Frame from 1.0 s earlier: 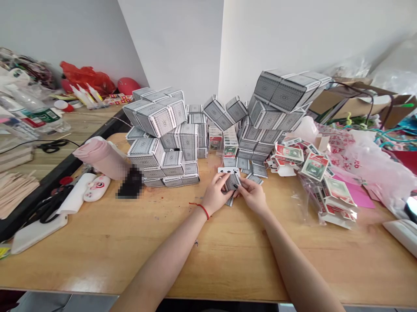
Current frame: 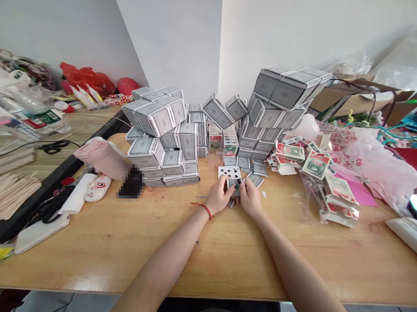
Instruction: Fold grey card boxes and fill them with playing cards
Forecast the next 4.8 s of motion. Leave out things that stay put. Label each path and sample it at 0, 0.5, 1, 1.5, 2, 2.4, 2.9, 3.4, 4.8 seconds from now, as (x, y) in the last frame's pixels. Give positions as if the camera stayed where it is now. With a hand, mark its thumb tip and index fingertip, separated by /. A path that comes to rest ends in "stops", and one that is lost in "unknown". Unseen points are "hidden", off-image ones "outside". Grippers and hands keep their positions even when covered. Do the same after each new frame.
folded grey-backed playing card: (234, 185) (234, 187) (234, 190) (232, 190) (233, 188) (243, 172) (249, 172) (251, 172) (259, 171)
black spades playing card: (229, 172) (229, 172) (229, 172) (229, 172) (229, 172) (229, 172) (230, 173) (230, 173) (241, 173)
folded grey-backed playing card: (231, 201) (231, 201) (231, 201) (231, 201) (231, 201) (231, 201) (231, 201) (226, 192) (226, 193)
left hand: (235, 187)/(233, 180) (233, 188)/(230, 182) (231, 185)/(229, 184) (226, 182)/(228, 183) (228, 183)/(228, 187) (221, 177)/(221, 173) (227, 185)/(231, 175) (224, 180)/(229, 176) (224, 181)/(229, 176)
right hand: (240, 182)/(241, 190) (240, 181)/(237, 191) (238, 181)/(237, 192) (235, 187)/(233, 191) (238, 182)/(235, 192) (247, 175)/(245, 176) (249, 176)/(266, 167) (250, 178)/(262, 168) (247, 177)/(246, 175)

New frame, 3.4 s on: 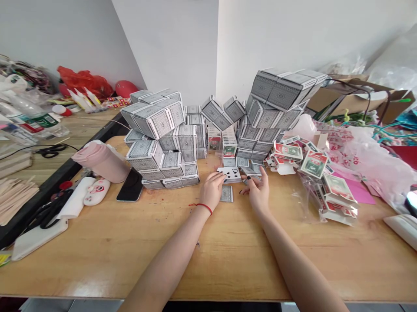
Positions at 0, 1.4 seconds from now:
black spades playing card: (229, 174) (240, 173)
right hand: (249, 178)/(261, 168) (247, 178)/(245, 175)

